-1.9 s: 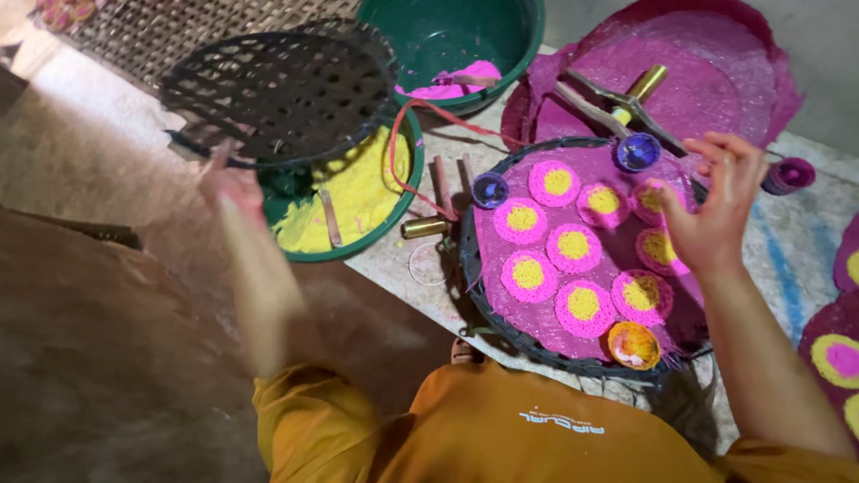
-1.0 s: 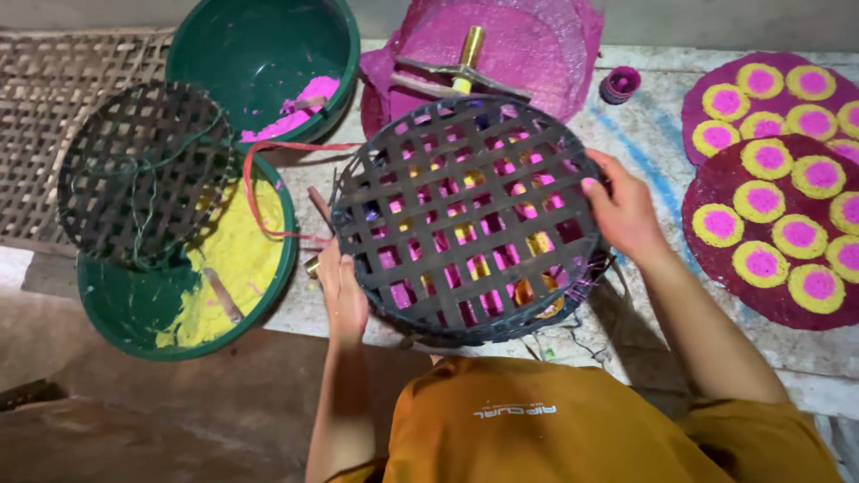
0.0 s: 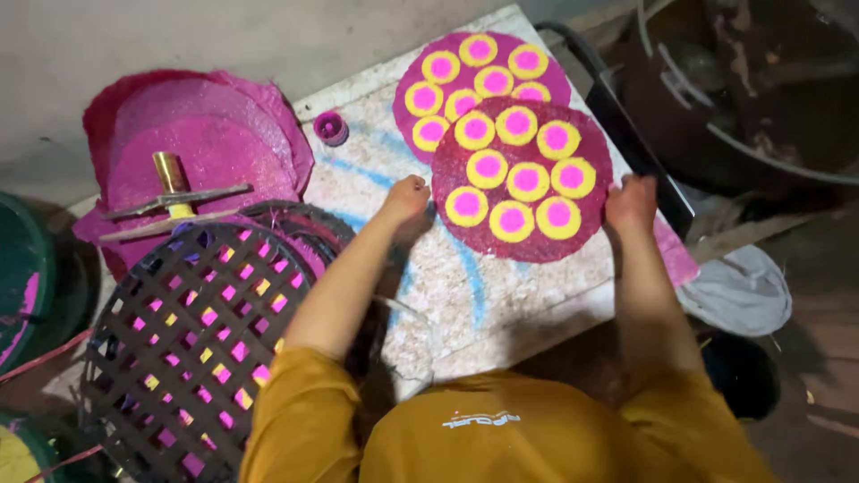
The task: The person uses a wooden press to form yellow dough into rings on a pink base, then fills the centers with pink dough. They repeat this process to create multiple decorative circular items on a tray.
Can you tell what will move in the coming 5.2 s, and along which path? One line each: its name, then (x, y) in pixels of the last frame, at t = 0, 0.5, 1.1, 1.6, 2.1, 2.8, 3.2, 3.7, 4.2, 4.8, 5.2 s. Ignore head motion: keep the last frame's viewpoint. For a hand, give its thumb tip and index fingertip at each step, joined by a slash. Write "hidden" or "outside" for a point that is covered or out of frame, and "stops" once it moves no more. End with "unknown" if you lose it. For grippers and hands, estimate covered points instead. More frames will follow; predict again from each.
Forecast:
woven tray with green string: outside outside outside outside outside outside outside outside outside outside (204, 381)
dark red mat with yellow dough rings: (521, 178) (517, 179) (397, 189) (225, 336) (248, 353) stops
small blue spacer cup: hidden hidden hidden hidden hidden (98, 407) (118, 455) (128, 450) (128, 450) (128, 450) hidden
small red spacer cup: hidden hidden hidden hidden hidden hidden outside (262, 476) stops
small magenta spacer cup: (330, 129) (330, 129) (330, 129) (330, 129) (319, 124) (88, 402) (181, 465) (275, 282) (263, 258) (280, 237) (280, 237)
left hand: (431, 186)/(425, 183) (443, 169)/(431, 165) (266, 179)/(255, 181) (96, 422)/(87, 426) outside outside outside outside outside outside outside
right hand: (604, 177)/(619, 169) (595, 166)/(602, 167) (474, 105)/(475, 110) (254, 238)/(261, 235) (319, 144)/(311, 99) (86, 444)/(33, 418) outside (242, 351)/(223, 301) (211, 301)/(192, 268) (91, 320)/(70, 288) (284, 330)/(296, 326)

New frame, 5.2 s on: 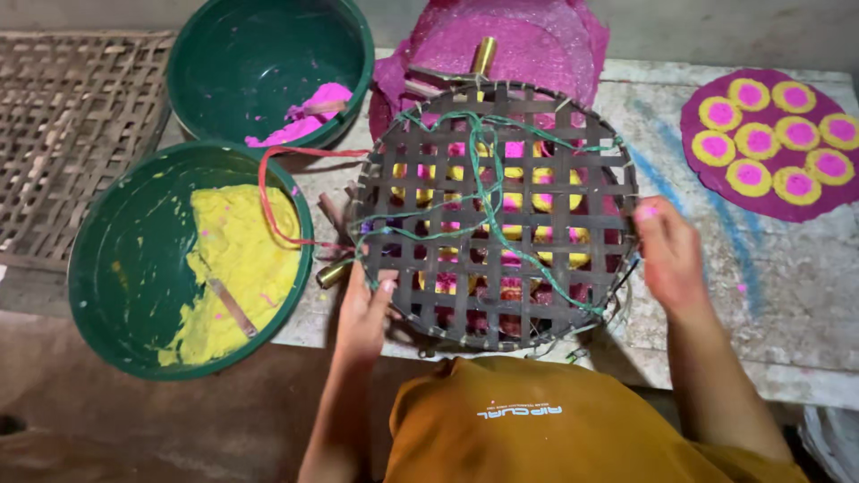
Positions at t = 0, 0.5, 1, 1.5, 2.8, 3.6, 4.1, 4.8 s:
woven tray with green string: (494, 215) (497, 228) (503, 209) (509, 189) (509, 189) (509, 189) (509, 189) (673, 303)
pink mat with yellow dough rings: (773, 142) (773, 142) (792, 139) (793, 191) (842, 139) (498, 177) (498, 177) (740, 159)
steamer tray stack with string handles: (494, 241) (494, 241) (494, 241) (494, 241) (494, 241) (494, 241) (499, 202) (741, 192)
left hand: (388, 279)/(374, 245) (414, 280)/(389, 251) (676, 277)/(692, 248) (727, 248)/(733, 233) (713, 103)/(698, 104) (289, 175)/(258, 174) (297, 75)/(309, 54) outside
right hand: (639, 209)/(630, 213) (605, 223)/(621, 219) (741, 206)/(743, 203) (767, 261)/(770, 260) outside (638, 155)/(639, 156) (661, 233)/(644, 241) outside

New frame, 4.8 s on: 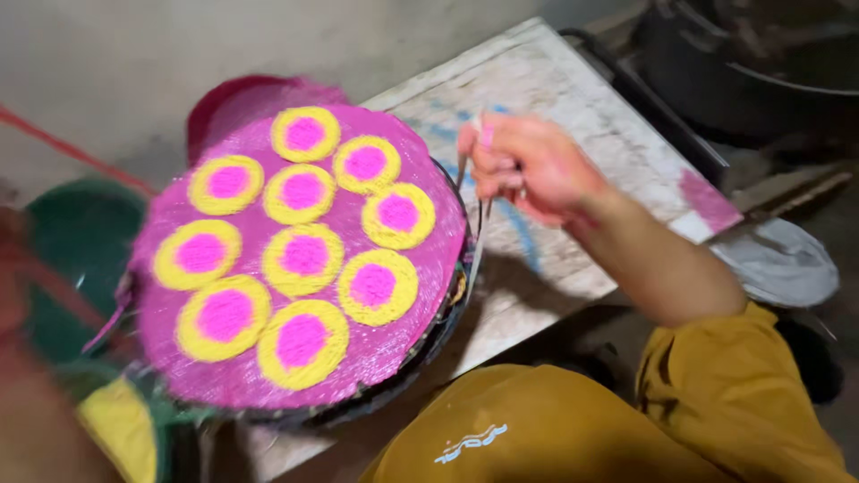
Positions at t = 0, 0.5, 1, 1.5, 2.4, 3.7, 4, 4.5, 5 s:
woven tray with green string: (295, 413) (534, 235) (676, 142) (646, 135) hidden hidden hidden hidden hidden
pink mat with yellow dough rings: (298, 255) (553, 68) (696, 25) (667, 47) (695, 13) (695, 13) hidden hidden hidden
steamer tray stack with string handles: (309, 282) (553, 128) (678, 79) (657, 78) (698, 34) (698, 34) (698, 34) hidden hidden
left hand: (68, 203)/(80, 193) (341, 41)/(345, 53) outside outside (432, 35)/(425, 32) (606, 178)/(587, 170) (704, 116)/(638, 116) (732, 89)/(653, 96) (720, 100)/(645, 103)

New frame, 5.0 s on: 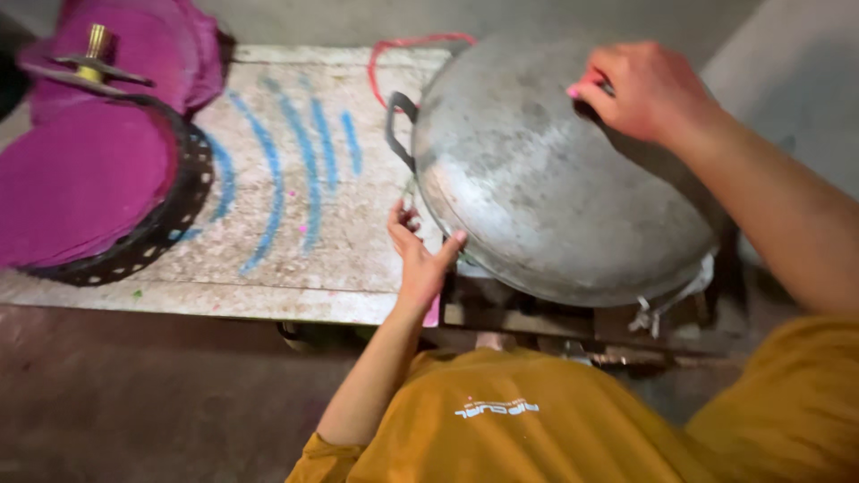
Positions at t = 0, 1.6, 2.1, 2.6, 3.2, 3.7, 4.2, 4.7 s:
wooden brass press with yellow dough: (91, 70) (91, 70) (98, 92) (99, 42) (3, 155) (29, 150) (172, 199) outside
black basket with pink mats: (91, 188) (91, 188) (91, 188) (91, 188) (78, 201) (27, 195) (71, 207) (58, 209)
left hand: (464, 237)/(400, 201) outside outside outside outside outside outside outside/(11, 257)

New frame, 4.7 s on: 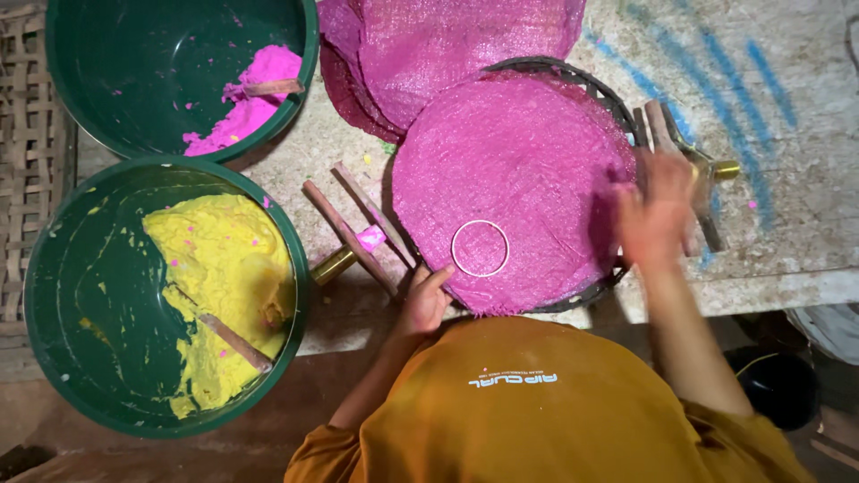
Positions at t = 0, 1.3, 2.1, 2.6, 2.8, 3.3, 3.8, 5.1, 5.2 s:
white plastic ring mold: hidden (499, 194) (493, 204) (505, 212) (505, 205) (493, 224) (489, 208) (516, 201) (516, 216)
black basket with pink mats: (517, 188) (462, 68) stops
small blue square dish: hidden (512, 181) (515, 211) stops
left hand: (449, 267)/(450, 249) (452, 193)/(412, 168) (494, 214)/(495, 214) (501, 224)/(505, 224) (501, 226)/(506, 223) (484, 216)/(498, 224) (479, 219)/(492, 226) (504, 221)/(515, 226) (505, 220)/(518, 226)
right hand: (601, 197)/(628, 171) (521, 209)/(507, 196) (530, 216)/(521, 209) (516, 207)/(506, 193) (505, 202)/(497, 205) (509, 229)/(517, 218) (511, 232)/(510, 226) (518, 207)/(510, 206) (523, 204)/(519, 202)

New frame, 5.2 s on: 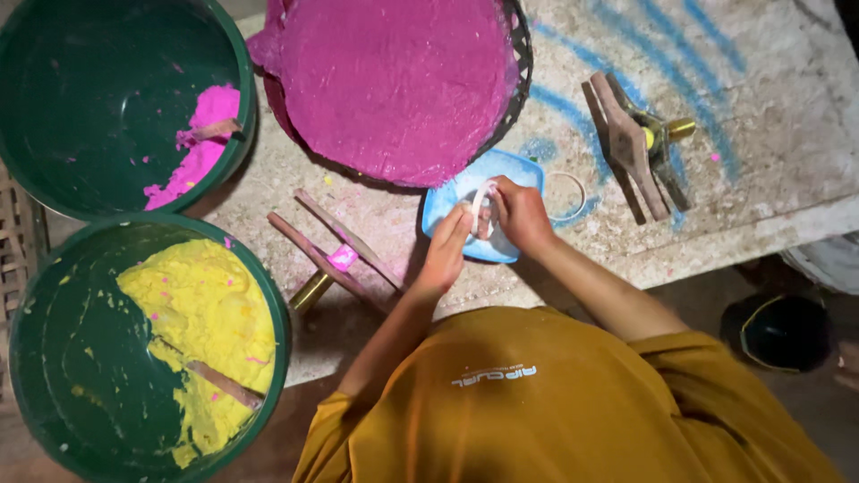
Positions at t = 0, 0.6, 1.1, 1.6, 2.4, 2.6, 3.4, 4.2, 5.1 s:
wooden brass press with yellow dough: (639, 144) (639, 144) (639, 144) (639, 144) (649, 122) (661, 110) (415, 229) (368, 230) (515, 136)
white plastic ring mold: (562, 196) (562, 196) (554, 176) (564, 146) (388, 266) (375, 252) hidden (404, 252) (415, 252)
white plastic ring mold: (483, 208) (436, 176) (349, 191) (365, 174) (376, 261) (362, 251) hidden hidden hidden
black basket with pink mats: (403, 81) (403, 81) (403, 81) (396, 46) (465, 159) stops
left hand: (471, 214)/(486, 217) (443, 214)/(450, 204) (368, 182)/(354, 181) (369, 145)/(362, 145) (379, 268)/(378, 257) (383, 276)/(381, 267) (282, 219)/(328, 200) (277, 225)/(310, 221) (450, 269)/(381, 226)
right hand: (490, 195)/(485, 194) (500, 226)/(480, 219) (580, 173)/(583, 159) (578, 156)/(580, 134) (642, 190)/(692, 158) (669, 172)/(701, 148) (496, 191)/(524, 228) (434, 201)/(463, 201) (588, 133)/(567, 166)

